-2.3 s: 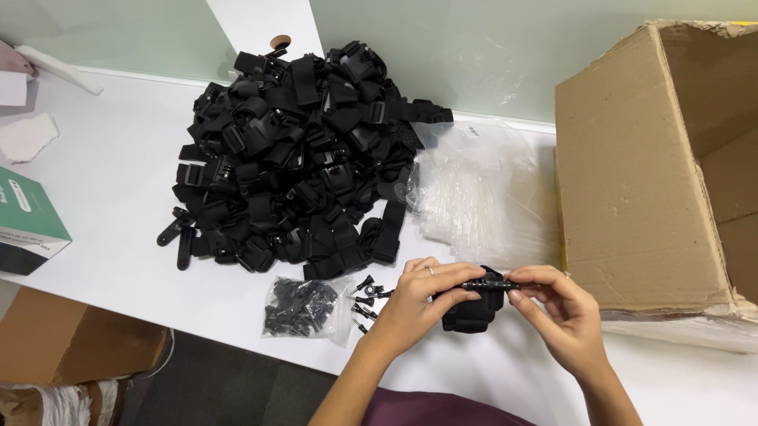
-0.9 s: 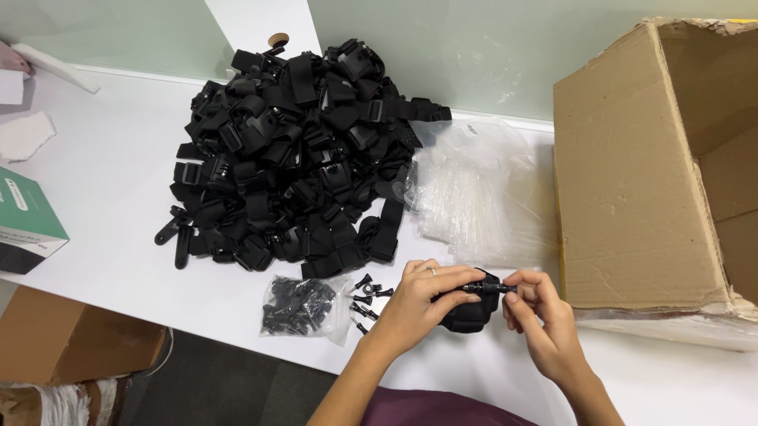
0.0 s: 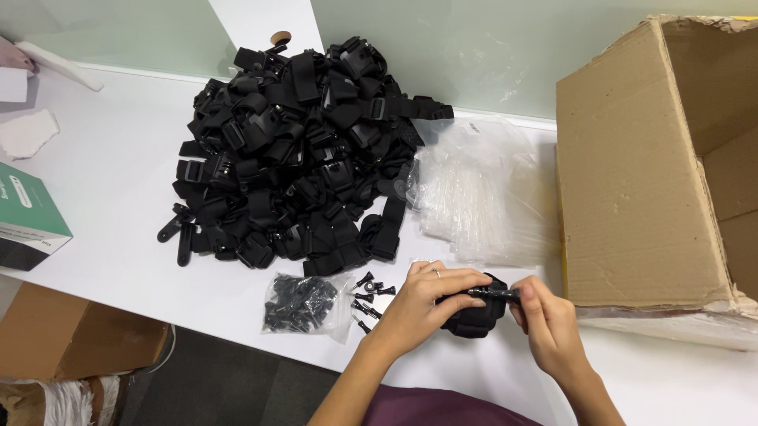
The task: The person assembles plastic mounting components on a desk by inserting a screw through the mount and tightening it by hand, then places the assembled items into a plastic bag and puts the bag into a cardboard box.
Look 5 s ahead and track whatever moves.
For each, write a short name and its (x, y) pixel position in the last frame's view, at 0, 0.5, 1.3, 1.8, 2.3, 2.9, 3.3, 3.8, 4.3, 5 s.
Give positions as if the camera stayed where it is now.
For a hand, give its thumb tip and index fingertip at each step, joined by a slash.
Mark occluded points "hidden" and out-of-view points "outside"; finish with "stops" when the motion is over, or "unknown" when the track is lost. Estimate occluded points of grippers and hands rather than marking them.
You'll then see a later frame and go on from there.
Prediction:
black head strap with camera mount: (476, 305) (477, 307) (459, 309) (458, 312) (462, 310) (478, 265) (468, 268) (470, 298) (463, 290) (466, 291)
black thumb screw: (509, 295) (508, 295) (490, 301) (481, 305) (483, 309) (498, 292) (469, 307) (450, 336) (426, 336) (442, 334)
left hand: (475, 305)/(484, 283) (477, 305)/(486, 284) (463, 305)/(473, 288) (459, 307)/(466, 291) (455, 306)/(468, 294) (458, 291)/(432, 245) (450, 276)/(444, 252) (444, 274)/(454, 270) (435, 275)/(446, 280) (433, 276)/(442, 277)
right hand: (527, 288)/(512, 302) (525, 291)/(511, 299) (504, 290)/(496, 311) (496, 297)/(496, 322) (495, 295)/(502, 332) (505, 294)/(495, 311) (481, 317)/(480, 304) (488, 307)/(495, 282) (502, 293)/(510, 274) (513, 285)/(518, 273)

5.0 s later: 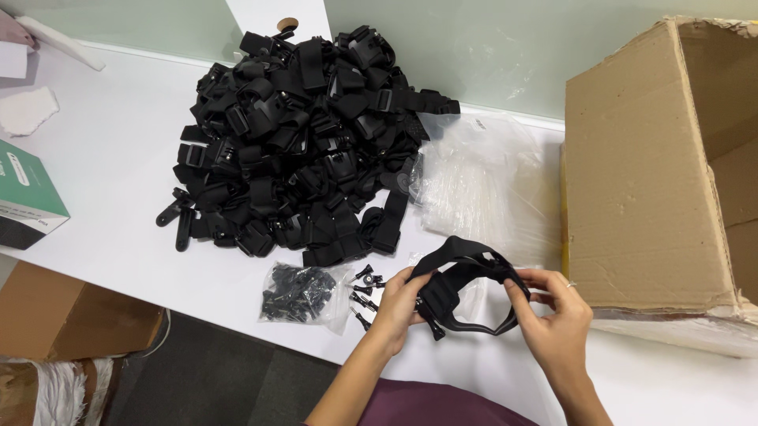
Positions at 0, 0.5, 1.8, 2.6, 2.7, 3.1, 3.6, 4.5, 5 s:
black head strap with camera mount: (462, 288) (459, 290) (444, 292) (442, 291) (441, 291) (442, 291) (452, 293) (438, 303) (449, 306)
black thumb screw: (436, 330) (437, 331) (421, 323) (414, 325) (415, 326) (420, 324) (427, 326) hidden hidden
left hand: (429, 272)/(438, 273) (434, 263)/(437, 278) (410, 268)/(415, 260) (401, 274)/(411, 264) (403, 279)/(412, 263) (403, 269)/(417, 257) (421, 284)/(428, 257) (441, 283)/(432, 277) (436, 274)/(424, 270)
right hand: (509, 283)/(514, 272) (503, 290)/(508, 278) (493, 309)/(495, 293) (484, 312)/(487, 295) (484, 312)/(486, 295) (485, 313)/(487, 298) (494, 310)/(499, 293) (498, 290)/(480, 295) (505, 299)/(497, 289)

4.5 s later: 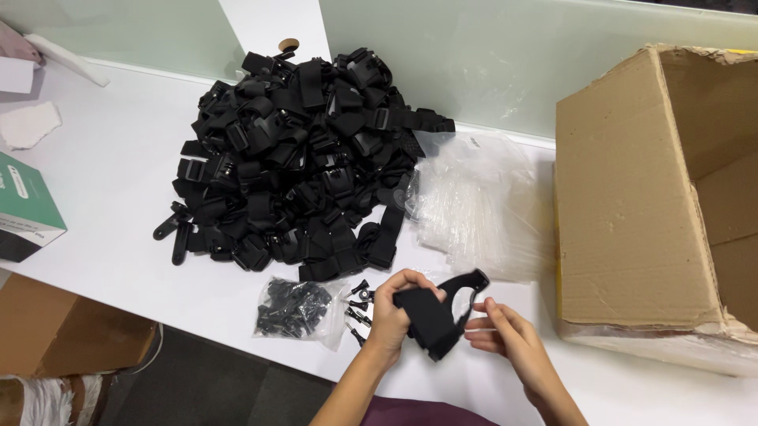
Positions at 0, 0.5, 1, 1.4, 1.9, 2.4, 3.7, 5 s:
black head strap with camera mount: (436, 316) (447, 320) (450, 328) (446, 329) (440, 323) (446, 326) (456, 341) (455, 334)
left hand: (438, 296)/(429, 291) (433, 287)/(422, 283) (440, 295)/(441, 283) (436, 298)/(441, 287) (436, 302)/(446, 290) (451, 307)/(452, 296) (445, 329)/(457, 318) (418, 299)/(436, 312)
right hand: (495, 303)/(477, 309) (501, 313)/(494, 302) (505, 301)/(487, 307) (489, 313)/(479, 305) (472, 325)/(469, 319) (480, 321)/(474, 320) (497, 308)/(478, 313) (488, 318)/(479, 309)

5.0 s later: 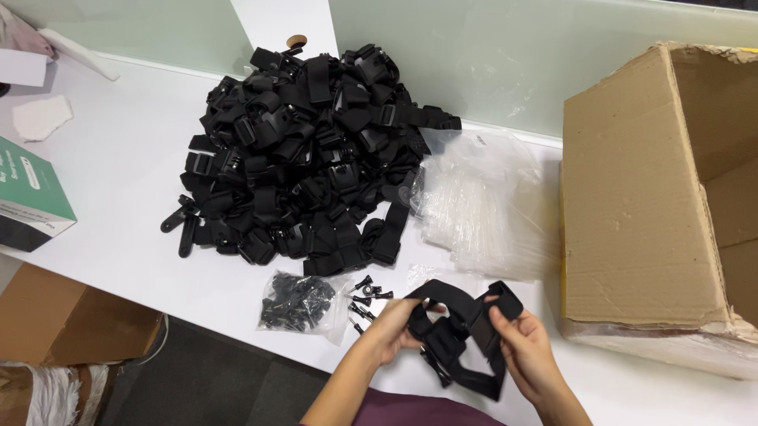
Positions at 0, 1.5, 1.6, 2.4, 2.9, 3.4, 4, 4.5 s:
black head strap with camera mount: (459, 331) (480, 312) (482, 312) (484, 322) (466, 310) stops
black thumb screw: (442, 375) hidden hidden hidden hidden hidden (452, 337) hidden
left hand: (422, 295)/(440, 309) (427, 300)/(450, 264) (431, 308)/(452, 267) (458, 306)/(471, 298) (451, 298)/(447, 278) (449, 304)/(450, 278) (438, 306)/(454, 270) (445, 289)/(459, 276)
right hand: (493, 316)/(483, 307) (480, 316)/(490, 295) (485, 314)/(489, 296) (487, 324)/(489, 301) (504, 328)/(488, 296) (485, 340)/(480, 322) (477, 343)/(475, 326) (475, 337)/(486, 314)

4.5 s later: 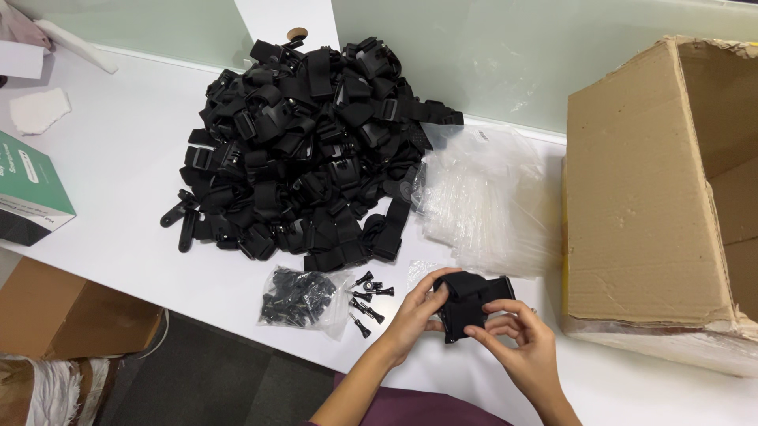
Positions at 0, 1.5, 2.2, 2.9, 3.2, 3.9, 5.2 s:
black head strap with camera mount: (468, 304) (468, 312) (516, 310) (520, 307) (500, 299) (477, 322) (482, 319)
black thumb screw: hidden (468, 341) hidden hidden (524, 330) hidden hidden
small clear zip bag: (434, 275) (434, 275) (450, 294) (457, 292) (460, 291) (440, 291) (450, 310)
left hand: (445, 285)/(459, 272) (440, 278)/(452, 277) (463, 345)/(455, 287) (454, 297)/(460, 291) (452, 300)/(463, 290) (458, 322)/(481, 280) (459, 337)/(478, 288)
right hand: (475, 333)/(486, 310) (448, 347)/(477, 282) (516, 316)/(517, 308) (531, 315)/(522, 305) (520, 311)/(499, 302) (473, 320)/(476, 322) (479, 313)/(490, 330)

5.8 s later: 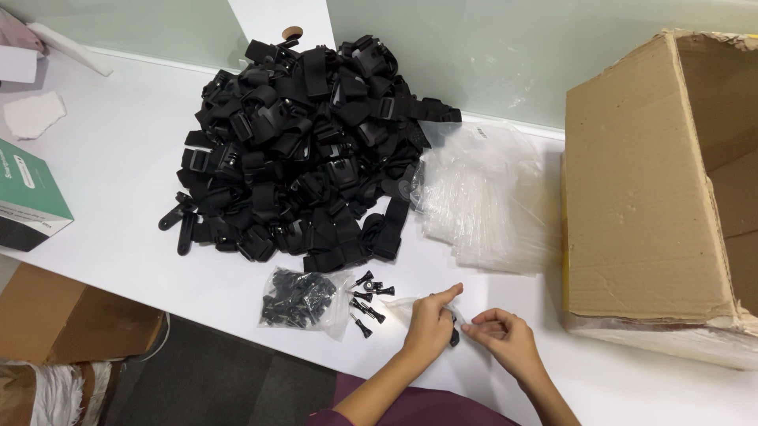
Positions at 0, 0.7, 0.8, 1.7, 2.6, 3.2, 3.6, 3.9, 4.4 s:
small clear zip bag: (429, 315) (455, 320) (454, 323) (457, 317) stops
left hand: (442, 313)/(459, 286) (432, 310)/(457, 284) (428, 307)/(450, 283) (431, 310)/(433, 291) (428, 303)/(430, 277) (436, 311)/(433, 306) (436, 308)/(432, 304) (447, 311)/(441, 308) (446, 310)/(442, 306)
right hand: (468, 328)/(474, 326) (486, 320)/(485, 321) (488, 322)/(487, 322) (489, 333)/(488, 324) (503, 326)/(510, 320) (497, 323)/(494, 313) (496, 320)/(495, 317) (489, 324)/(490, 316) (490, 324)/(486, 315)

